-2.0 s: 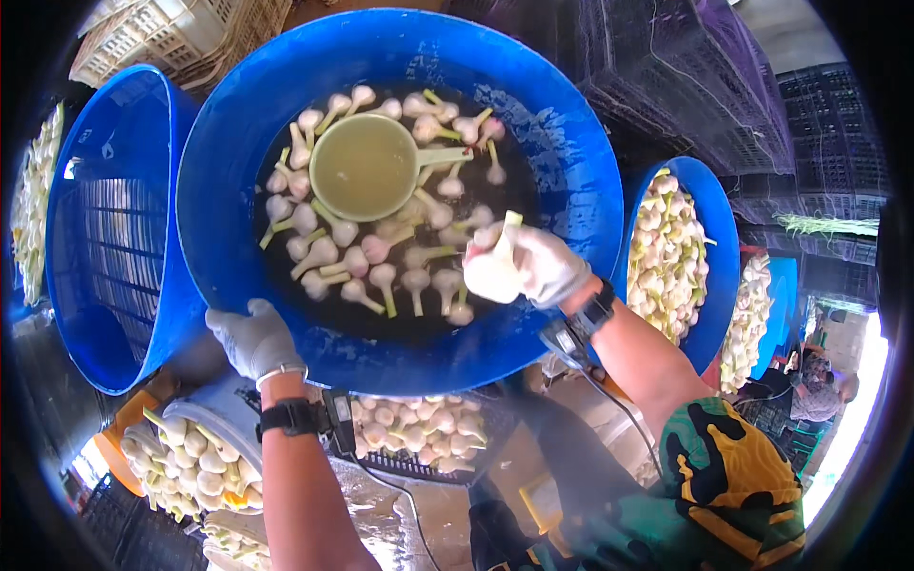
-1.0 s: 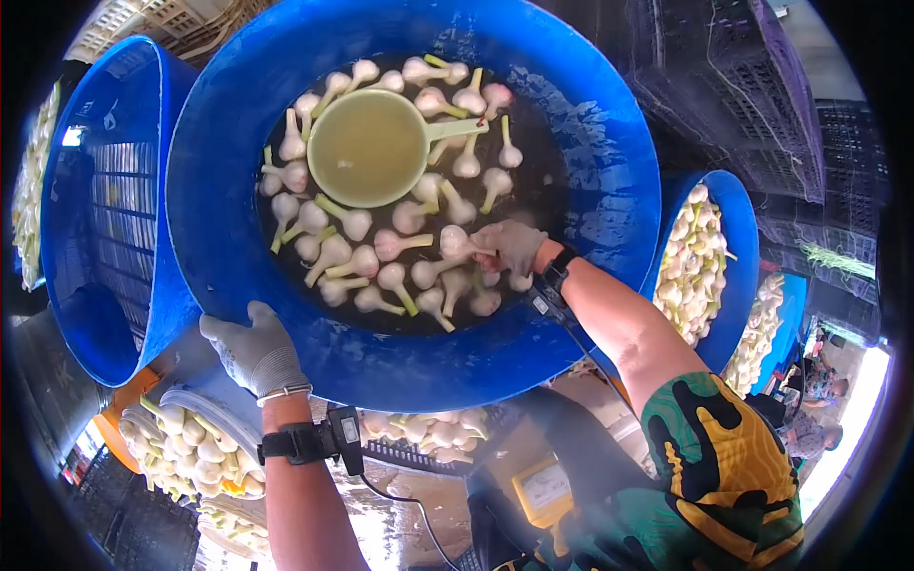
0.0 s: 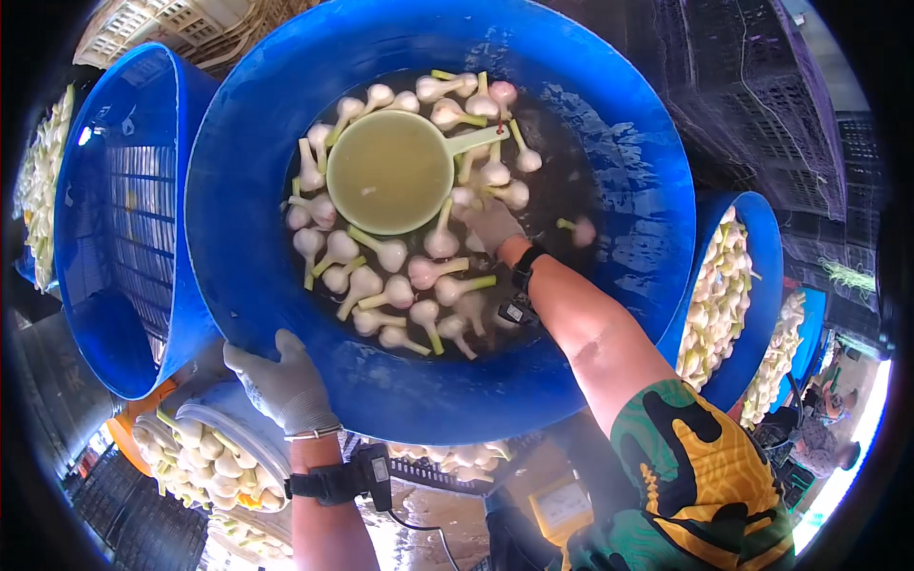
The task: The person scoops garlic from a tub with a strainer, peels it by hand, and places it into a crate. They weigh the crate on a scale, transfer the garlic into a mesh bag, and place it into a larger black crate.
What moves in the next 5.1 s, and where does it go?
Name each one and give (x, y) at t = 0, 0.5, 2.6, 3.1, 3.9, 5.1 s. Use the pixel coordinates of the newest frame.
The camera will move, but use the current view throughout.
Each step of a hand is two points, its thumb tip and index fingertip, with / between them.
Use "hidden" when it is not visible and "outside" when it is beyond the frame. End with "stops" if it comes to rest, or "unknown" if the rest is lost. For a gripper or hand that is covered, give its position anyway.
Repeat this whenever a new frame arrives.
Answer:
handful of garlic bulbs: hidden (449, 220) (432, 449) hidden hidden hidden
left hand: (274, 333)/(230, 338) (273, 332)/(227, 338) (270, 341)/(232, 344) (266, 351)/(225, 353) (276, 341)/(233, 346) (277, 341)/(230, 343)
right hand: (457, 206)/(467, 201) (434, 235)/(437, 214) (446, 468)/(413, 462) (479, 127)/(485, 123) (511, 343)/(471, 317) (506, 139)/(520, 130)

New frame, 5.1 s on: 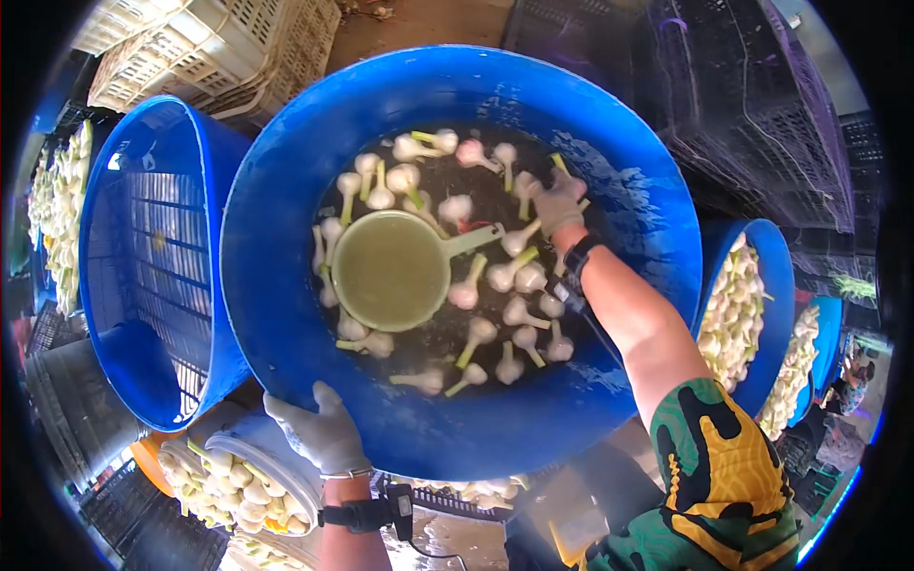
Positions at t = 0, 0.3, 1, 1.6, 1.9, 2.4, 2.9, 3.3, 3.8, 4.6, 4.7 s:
large garlic bulbs with green stems: hidden hidden hidden (348, 251) (473, 377) (503, 535) (487, 512) hidden hidden hidden hidden
left hand: (315, 383)/(270, 383) (313, 389)/(271, 389) (319, 392)/(273, 391) (324, 381)/(279, 380) (315, 366)/(270, 369) (486, 530)/(491, 517) (437, 526)/(444, 528) (390, 468)/(363, 464) (388, 493)/(380, 494) (393, 496)/(382, 493) (395, 496)/(383, 493)
right hand: (527, 185)/(540, 174) (492, 213)/(491, 192) (403, 192)/(401, 181) (350, 264)/(338, 219) (496, 327)/(444, 360) (504, 555)/(502, 515) (499, 512)/(504, 497) (565, 434)/(567, 422) (470, 480)/(454, 465) (448, 484)/(450, 475) (449, 476)/(451, 471)

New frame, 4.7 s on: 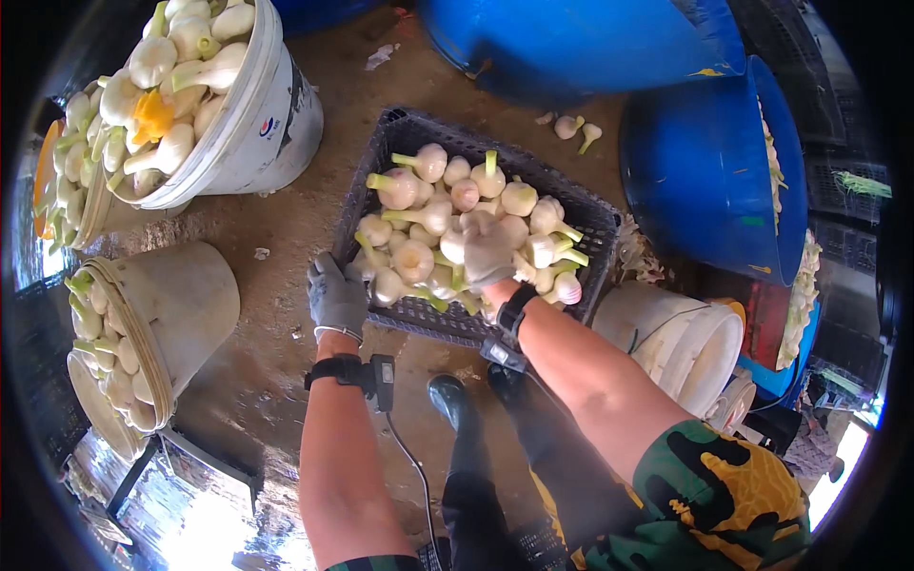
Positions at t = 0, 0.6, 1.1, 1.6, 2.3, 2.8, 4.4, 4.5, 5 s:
dark plastic crate of garlic: (474, 230) (476, 232) (471, 242) (461, 242) (472, 235) (472, 235) (285, 435) (284, 431) (282, 508)
left hand: (348, 264)/(328, 258) (353, 269)/(318, 258) (346, 276)/(314, 258) (337, 264)/(318, 256) (449, 342)/(434, 329) (365, 263)/(335, 244) (245, 461)/(254, 466) (245, 460)/(254, 466) (242, 524)/(248, 525)
right hand: (463, 214)/(462, 218) (443, 235)/(457, 241) (475, 230)/(475, 229) (586, 261)/(600, 254) (467, 310)/(474, 285) (639, 236)/(627, 238) (320, 369)/(351, 354) (322, 365)/(355, 350) (343, 485)/(361, 477)

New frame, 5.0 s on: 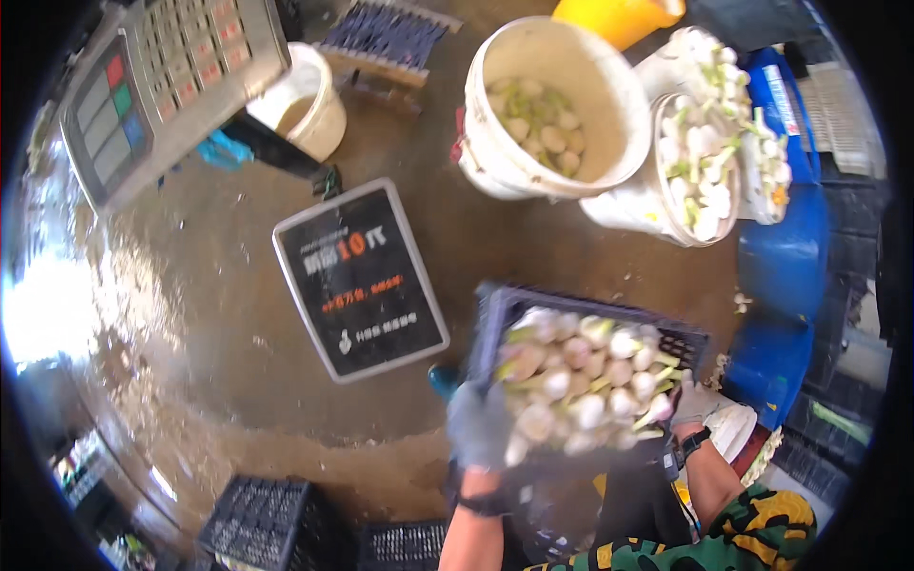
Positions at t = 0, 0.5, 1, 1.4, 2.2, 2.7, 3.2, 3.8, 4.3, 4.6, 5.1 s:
dark plastic crate of garlic: (583, 383) (344, 321) (321, 322) stops
double handful of garlic bulbs: hidden hidden hidden (504, 183) (560, 75) (314, 314) (298, 305) hidden hidden hidden hidden
double handful of garlic bulbs: hidden hidden hidden hidden hidden hidden hidden hidden (510, 190) (520, 184) (531, 93)
left hand: (487, 382)/(477, 389) (237, 349)/(245, 351) (490, 145)/(470, 131) (457, 159)/(447, 149) (576, 68)/(545, 71) (285, 319)/(273, 324) (288, 384)/(285, 385) (464, 173)/(455, 169) (494, 162)/(465, 171) (507, 152)/(490, 189) (520, 78)/(504, 114)
right hand: (674, 373)/(673, 376) (447, 263)/(462, 277) (520, 111)/(520, 112) (515, 144)/(516, 135) (588, 106)/(577, 87) (324, 278)/(321, 252) (364, 285)/(366, 253) (544, 88)/(541, 113) (518, 149)/(516, 149) (531, 178)/(513, 149) (541, 48)/(518, 73)

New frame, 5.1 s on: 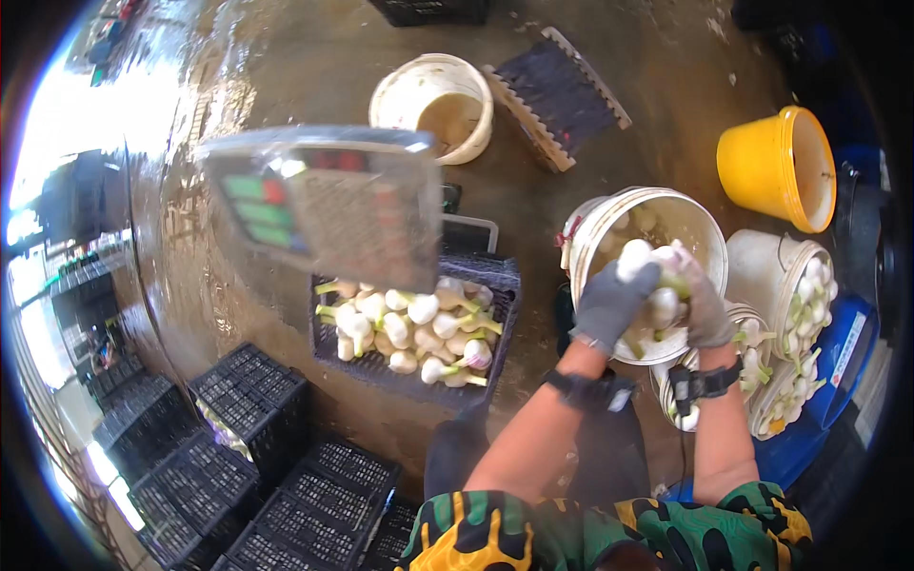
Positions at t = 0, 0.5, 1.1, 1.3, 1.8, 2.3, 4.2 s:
double handful of garlic bulbs: (654, 278) (417, 324) hidden hidden hidden hidden hidden
white garlic bulb: hidden hidden (386, 421) (389, 436) (584, 343) hidden hidden
left hand: (653, 267)/(628, 269) (375, 332)/(361, 322) (396, 420)/(397, 401) (397, 431)/(402, 412) (396, 414)/(399, 406) (428, 395)/(428, 386) (377, 309)/(373, 301)
right hand: (689, 250)/(660, 250) (459, 321)/(475, 293) (391, 446)/(400, 434) (393, 458)/(401, 450) (613, 357)/(611, 351) (441, 339)/(464, 310) (455, 306)/(463, 284)

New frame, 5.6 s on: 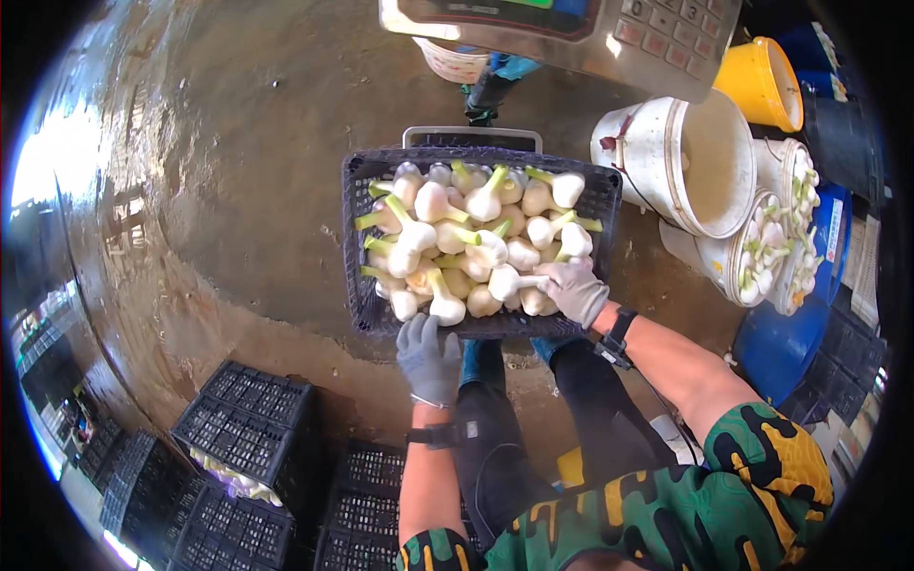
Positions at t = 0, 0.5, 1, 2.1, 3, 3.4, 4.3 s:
dark plastic crate of garlic: (478, 243) (494, 229) (434, 378) (217, 508) (221, 508) (221, 511) (225, 502)
white garlic bulb with stem: (566, 188) (590, 181) hidden hidden hidden hidden hidden
left hand: (435, 325)/(424, 311) (375, 251)/(372, 254) (374, 471)/(371, 461) (284, 543)/(308, 546) (296, 542)/(317, 547) (285, 542)/(300, 542) (273, 545)/(282, 531)
right hand: (544, 276)/(542, 267) (607, 239)/(615, 237) (577, 248)/(579, 241) (175, 490)/(171, 482) (177, 494)/(175, 487) (174, 490)/(172, 485) (158, 450)/(157, 444)

